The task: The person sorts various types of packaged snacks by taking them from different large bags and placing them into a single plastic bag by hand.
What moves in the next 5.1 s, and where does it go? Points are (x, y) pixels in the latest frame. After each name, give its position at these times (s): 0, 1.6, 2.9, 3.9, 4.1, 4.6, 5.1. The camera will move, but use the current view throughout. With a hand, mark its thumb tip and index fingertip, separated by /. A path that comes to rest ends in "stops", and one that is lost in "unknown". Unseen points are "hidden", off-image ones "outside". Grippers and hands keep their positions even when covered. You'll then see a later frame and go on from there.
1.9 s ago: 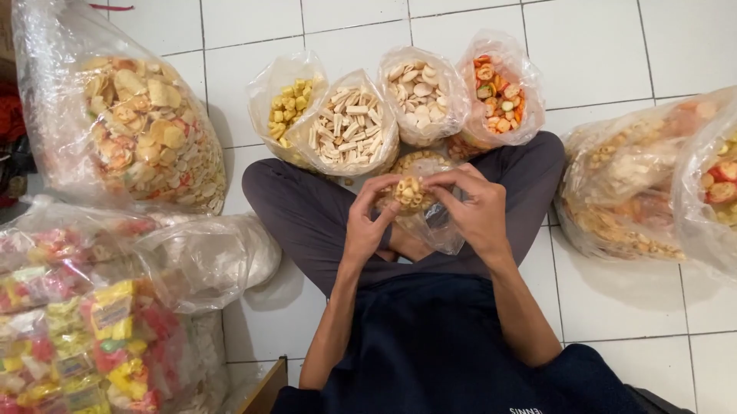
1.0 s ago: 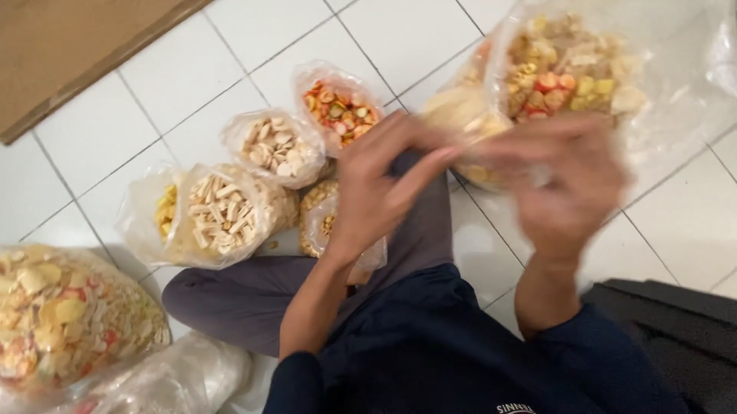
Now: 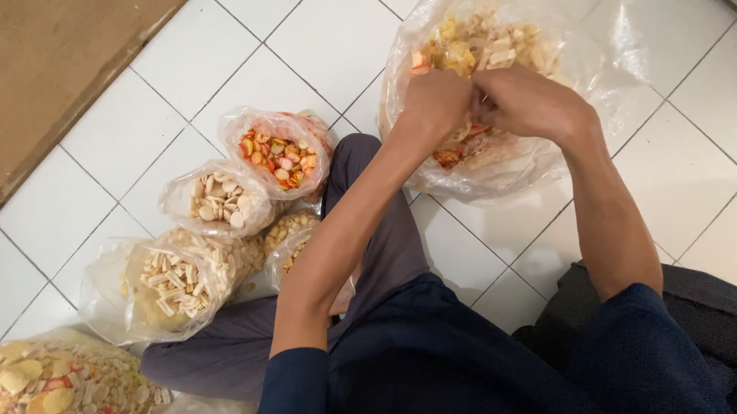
small clear plastic bag: hidden hidden hidden outside outside outside (233, 321)
left hand: (463, 107)/(454, 115) (255, 257)/(256, 248) outside outside outside outside (211, 330)/(224, 335)

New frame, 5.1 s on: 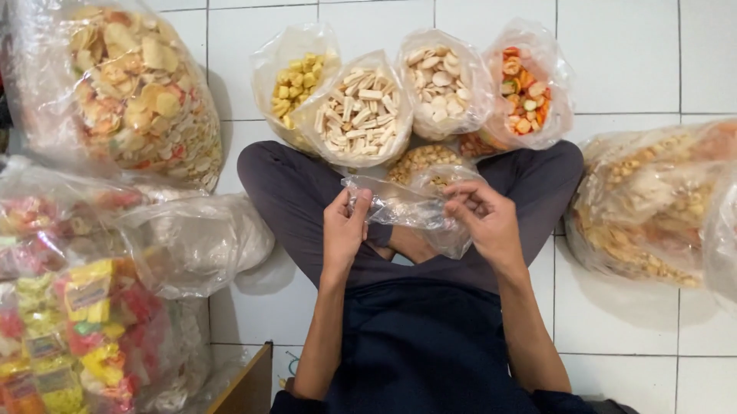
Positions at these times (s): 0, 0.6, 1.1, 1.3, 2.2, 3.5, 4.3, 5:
small clear plastic bag: (401, 205) (422, 192) (420, 197) (415, 197) (403, 207) (381, 203) (388, 207) (402, 191)
left hand: (365, 192)/(368, 206) (377, 185)/(391, 203) (372, 188)/(393, 202) (376, 188)/(392, 193) (368, 183)/(389, 175) (340, 194)/(356, 182) (356, 189)/(374, 184) (363, 183)/(381, 177)
right hand: (443, 203)/(445, 189) (466, 182)/(469, 169) (457, 185)/(452, 180) (445, 199)/(442, 189) (445, 210)/(429, 204) (453, 127)/(446, 119) (441, 73)/(435, 64) (481, 134)/(493, 107)

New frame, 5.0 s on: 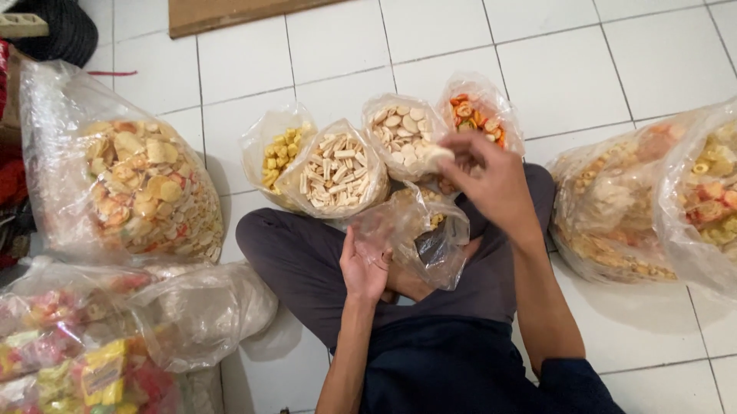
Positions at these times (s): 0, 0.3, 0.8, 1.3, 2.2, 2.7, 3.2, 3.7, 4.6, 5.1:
handful of round white crackers: (435, 156) (419, 199) (370, 237) (357, 243) (361, 243) (369, 240) hidden hidden hidden hidden
left hand: (349, 227)/(364, 219) (352, 226)/(367, 218) (352, 224)/(374, 212) (339, 231)/(354, 223) (342, 225)/(363, 222) (345, 224)/(371, 216) (349, 226)/(376, 216) (399, 245)/(389, 223) (363, 235)/(390, 214) (363, 232)/(388, 219)
right hand: (433, 167)/(438, 144) (421, 207)/(418, 190) (398, 230)/(394, 221) (402, 144)/(399, 138) (400, 157)/(398, 147) (405, 214)/(414, 200) (400, 226)/(389, 226) (407, 241)/(400, 237) (409, 235)/(398, 234) (407, 231)/(398, 233)

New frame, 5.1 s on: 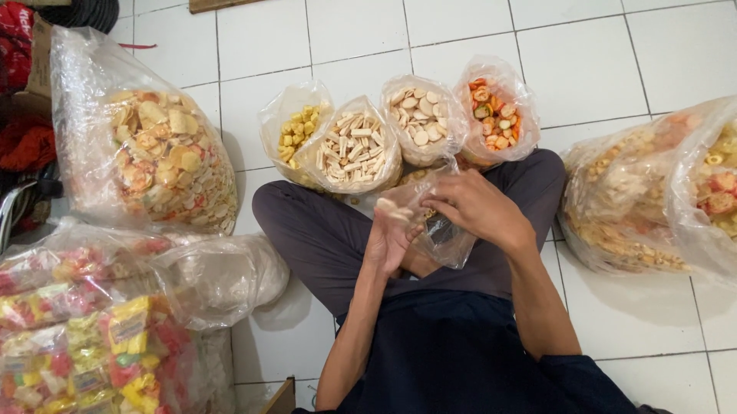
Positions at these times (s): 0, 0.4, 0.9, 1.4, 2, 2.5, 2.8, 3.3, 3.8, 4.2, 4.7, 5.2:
handful of round white crackers: hidden hidden hidden hidden hidden hidden (420, 132) (453, 151) (412, 198) (398, 209) (399, 211) hidden
left hand: (376, 206)/(401, 196) (369, 203)/(396, 195) (359, 201)/(384, 194) (367, 200)/(388, 197) (364, 198)/(384, 196) (367, 197)/(385, 193) (369, 196)/(388, 193) (372, 198)/(392, 194) (370, 200)/(391, 194) (370, 199)/(393, 194) (378, 205)/(405, 197) (390, 209)/(410, 203)
right hand: (423, 201)/(414, 203) (421, 211)/(418, 207) (423, 113)/(418, 109) (412, 114)/(410, 96) (421, 137)/(415, 127) (417, 143)/(412, 137) (422, 138)/(413, 125) (449, 154)/(456, 135) (435, 182)/(427, 168) (438, 184)/(439, 173) (418, 229)/(416, 213) (421, 229)/(428, 230)

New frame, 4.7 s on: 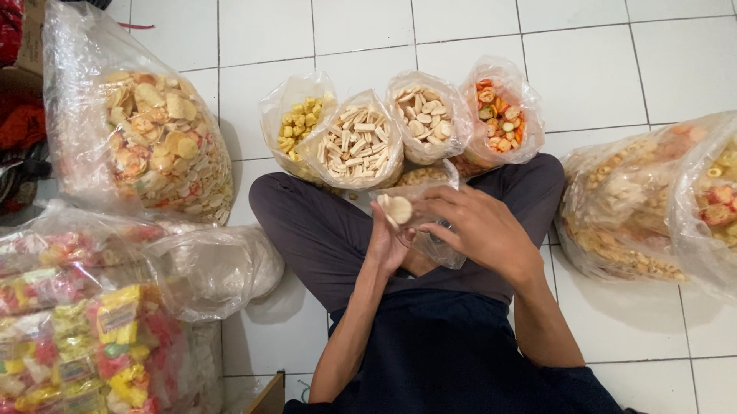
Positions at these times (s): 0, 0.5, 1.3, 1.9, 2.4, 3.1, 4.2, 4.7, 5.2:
handful of round white crackers: hidden hidden hidden hidden hidden hidden hidden (434, 115) (445, 167)
left hand: (378, 202)/(405, 195) (391, 207)/(410, 201) (399, 209)/(407, 193) (393, 205)/(399, 198) (411, 222)/(407, 204) (379, 200)/(397, 193) stops
right hand: (422, 228)/(420, 212) (424, 228)/(431, 230) (435, 232)/(430, 230) (438, 209)/(434, 201) (428, 202)/(427, 198) (428, 200)/(431, 194) (421, 141)/(413, 133) (430, 131)/(421, 106) (429, 180)/(432, 160)

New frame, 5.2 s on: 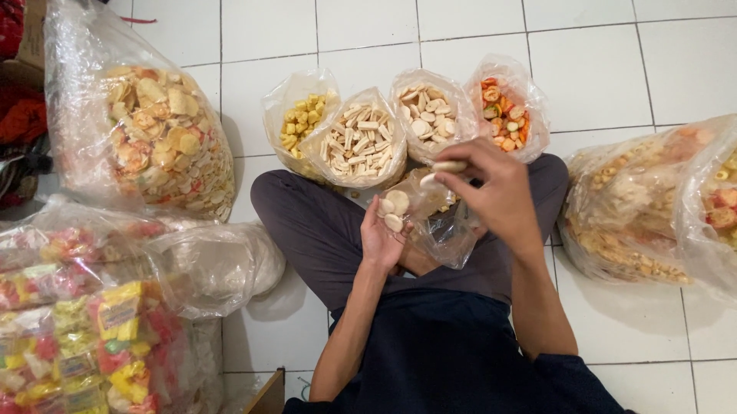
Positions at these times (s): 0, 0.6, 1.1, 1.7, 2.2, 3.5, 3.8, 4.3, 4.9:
small clear plastic bag: (409, 201) (404, 207) (407, 209) (416, 216) (417, 215) (411, 214) (411, 212) (411, 213) (408, 218)
handful of round white crackers: (448, 167) (419, 202) hidden hidden hidden hidden hidden hidden hidden
left hand: (376, 198)/(394, 196) (372, 199)/(394, 195) (376, 202)/(394, 195) (393, 206)/(414, 203) (390, 201)/(415, 195) (400, 209)/(405, 200) (392, 206)/(403, 200) (385, 206)/(404, 195) (377, 204)/(395, 193)
right hand: (432, 180)/(435, 159) (418, 200)/(418, 190) (425, 222)/(424, 214) (439, 223)/(434, 220) (449, 225)/(443, 228) (443, 223)/(438, 229) (443, 218)/(440, 221) (438, 217)/(439, 225) (425, 224)/(418, 221)

